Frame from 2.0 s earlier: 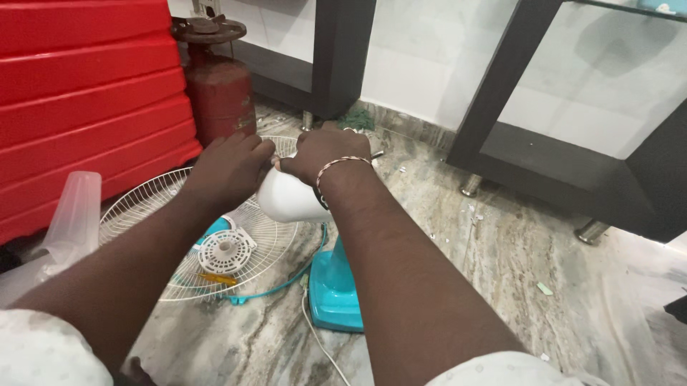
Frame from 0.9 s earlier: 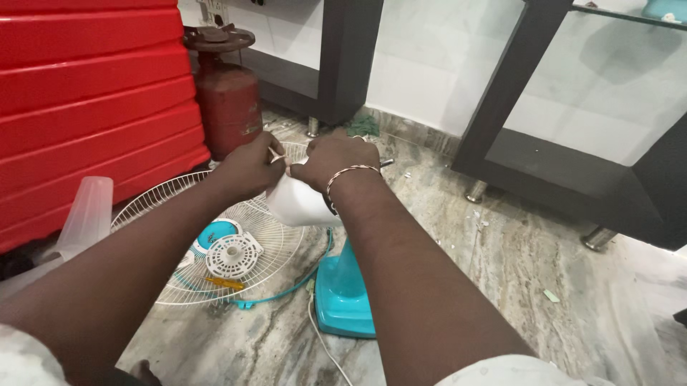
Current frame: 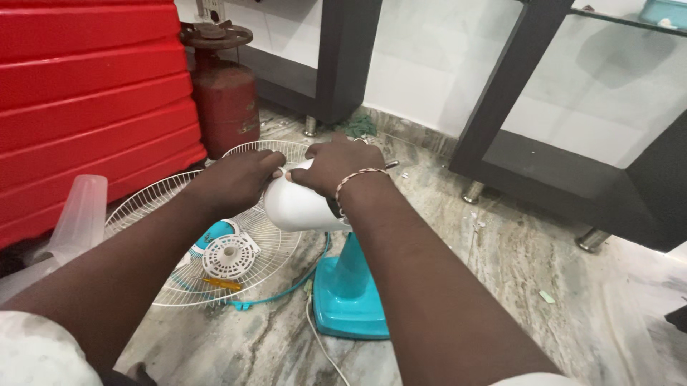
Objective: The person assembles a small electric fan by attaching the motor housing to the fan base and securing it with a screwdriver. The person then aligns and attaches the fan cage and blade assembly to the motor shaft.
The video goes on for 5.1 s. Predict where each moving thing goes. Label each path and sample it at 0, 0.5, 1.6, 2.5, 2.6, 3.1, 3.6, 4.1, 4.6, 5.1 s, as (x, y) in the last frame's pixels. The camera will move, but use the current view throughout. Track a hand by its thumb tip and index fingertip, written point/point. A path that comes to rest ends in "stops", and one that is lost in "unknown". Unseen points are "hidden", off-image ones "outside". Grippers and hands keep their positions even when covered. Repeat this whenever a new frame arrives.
table fan body with white motor housing and teal base: (307, 200) (306, 197) (334, 193) (344, 194) (345, 193) (348, 190) (340, 192) (347, 189) (341, 191) (337, 194)
left hand: (277, 179)/(275, 173) (281, 162)/(270, 176) (297, 163)/(283, 178) (290, 191)/(304, 179) (294, 192)/(307, 180) (302, 193)/(310, 183) (305, 197)/(313, 183) stops
right hand: (289, 178)/(310, 155) (289, 181)/(309, 156) (292, 179)/(298, 167) (292, 164)/(293, 168) (292, 163)/(294, 161) (292, 177)/(294, 164) (290, 183)/(292, 168) (290, 184)/(287, 166) (296, 175)/(291, 165) (292, 169)/(292, 162)

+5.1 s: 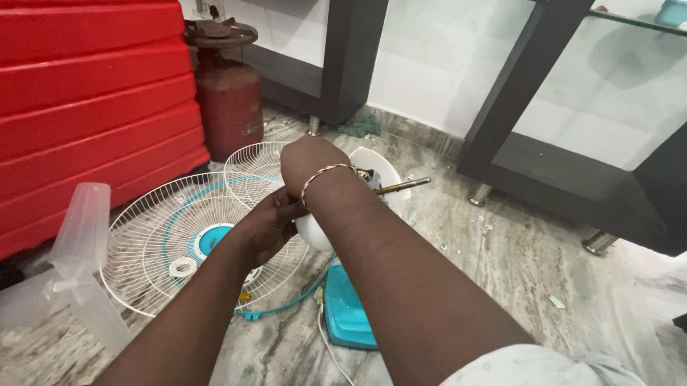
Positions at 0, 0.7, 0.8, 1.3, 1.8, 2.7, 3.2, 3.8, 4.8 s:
table fan body with white motor housing and teal base: (343, 199) (353, 195) (354, 195) (347, 198) (330, 212) stops
left hand: (313, 202)/(321, 189) (314, 203)/(320, 193) (314, 205)/(320, 193) (313, 204)/(314, 186) (299, 183)/(303, 182) (296, 172)/(286, 194) (303, 170)/(286, 193) (291, 175)/(300, 163) (292, 173)/(301, 159)
right hand: (298, 174)/(298, 166) (294, 186)/(300, 173) (296, 183)/(300, 172) (281, 181)/(306, 172) (308, 177)/(335, 173) (308, 177)/(331, 169) (307, 173)/(333, 169) (308, 173)/(334, 169) (309, 167)/(331, 163)

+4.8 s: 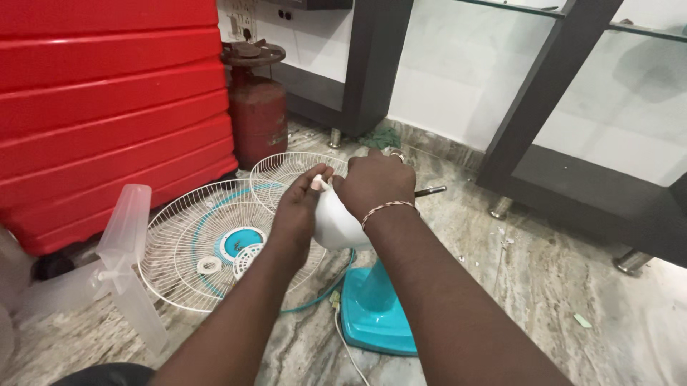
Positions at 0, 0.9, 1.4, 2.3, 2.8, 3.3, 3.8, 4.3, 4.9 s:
table fan body with white motor housing and teal base: (349, 217) (349, 219) (377, 211) (375, 215) (377, 205) (377, 206) (374, 208) (374, 213) (364, 223)
left hand: (319, 181)/(327, 168) (321, 182)/(320, 174) (329, 194)/(335, 183) (350, 214)/(340, 192) (359, 217)/(347, 196) (365, 216)/(349, 197) (356, 215)/(340, 197) (356, 215)/(337, 200) (319, 197)/(327, 181)
right hand: (335, 176)/(355, 173) (334, 181)/(357, 174) (328, 191)/(331, 178) (324, 191)/(327, 186) (312, 204)/(326, 189) (298, 207)/(333, 199) (318, 207)/(328, 197) (324, 208)/(304, 196) (343, 193)/(338, 192)

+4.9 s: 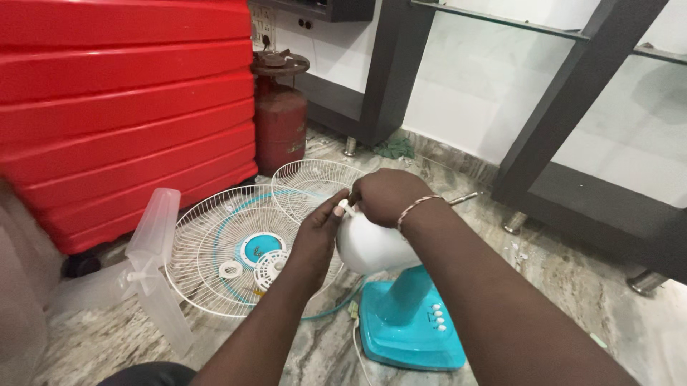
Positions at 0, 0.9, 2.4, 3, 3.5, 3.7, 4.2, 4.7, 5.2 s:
table fan body with white motor housing and teal base: (384, 236) (392, 225) (388, 223) (372, 233) (370, 235) (374, 235) (388, 227) (377, 227) (387, 228)
left hand: (342, 209)/(349, 193) (349, 196)/(341, 209) (343, 203)/(330, 199) (329, 211)/(337, 205) (338, 207)/(324, 207) (337, 202)/(327, 211) (335, 206)/(325, 202) (349, 191)/(342, 191) (339, 199)/(331, 201)
right hand: (366, 206)/(359, 204) (361, 198)/(363, 196) (359, 212)/(366, 201) (361, 199)/(362, 200) (360, 202)/(361, 199) (359, 199)/(364, 199) (364, 216)/(376, 201) (354, 215)/(376, 191) (357, 221)/(374, 201)

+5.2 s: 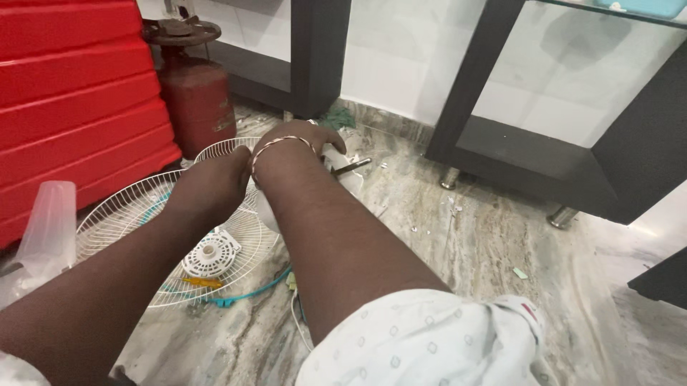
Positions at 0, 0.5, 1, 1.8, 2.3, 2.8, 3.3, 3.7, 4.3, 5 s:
table fan body with white motor housing and teal base: (303, 190) (297, 196) (292, 196) (299, 194) (292, 198) (296, 193) (291, 191) (277, 185) (270, 183) (283, 189)
left hand: (248, 164)/(243, 168) (256, 161)/(250, 182) (245, 158)/(259, 147) (254, 145)/(254, 155) (256, 149)/(250, 156) (251, 155)/(250, 156) (254, 170)/(262, 178) (236, 173)/(237, 162) (228, 180)/(233, 167) (238, 167)/(247, 161)
right hand: (265, 184)/(286, 163) (261, 186)/(283, 165) (264, 185)/(286, 163) (262, 175)/(285, 155) (254, 178)/(288, 155) (253, 145)/(293, 124) (279, 153)/(329, 135) (280, 164)/(303, 131) (278, 173)/(275, 129) (280, 165)/(287, 145)

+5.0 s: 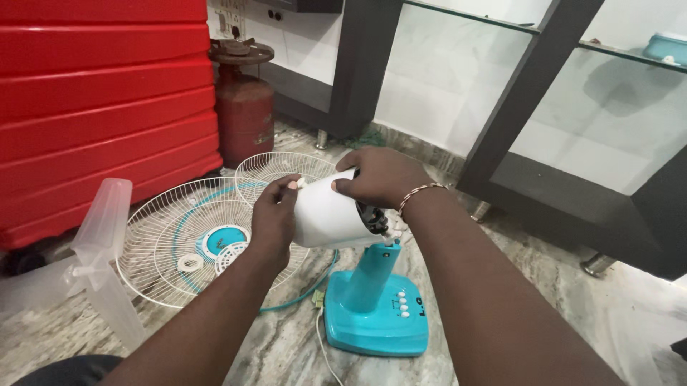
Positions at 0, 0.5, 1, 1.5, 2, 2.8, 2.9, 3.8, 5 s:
left hand: (294, 186)/(302, 180) (302, 189)/(308, 179) (304, 188)/(310, 178) (305, 190)/(310, 180) (306, 191)/(310, 181) (307, 188)/(309, 179) (308, 188)/(310, 180) (306, 190)/(308, 183) (303, 196)/(308, 185)
right hand: (340, 189)/(345, 171) (344, 186)/(346, 176) (346, 185)/(346, 177) (344, 185)/(349, 176) (348, 183)/(355, 177) (342, 174)/(349, 170) (338, 175)/(346, 170) (313, 192)/(336, 179) (315, 193)/(337, 179)

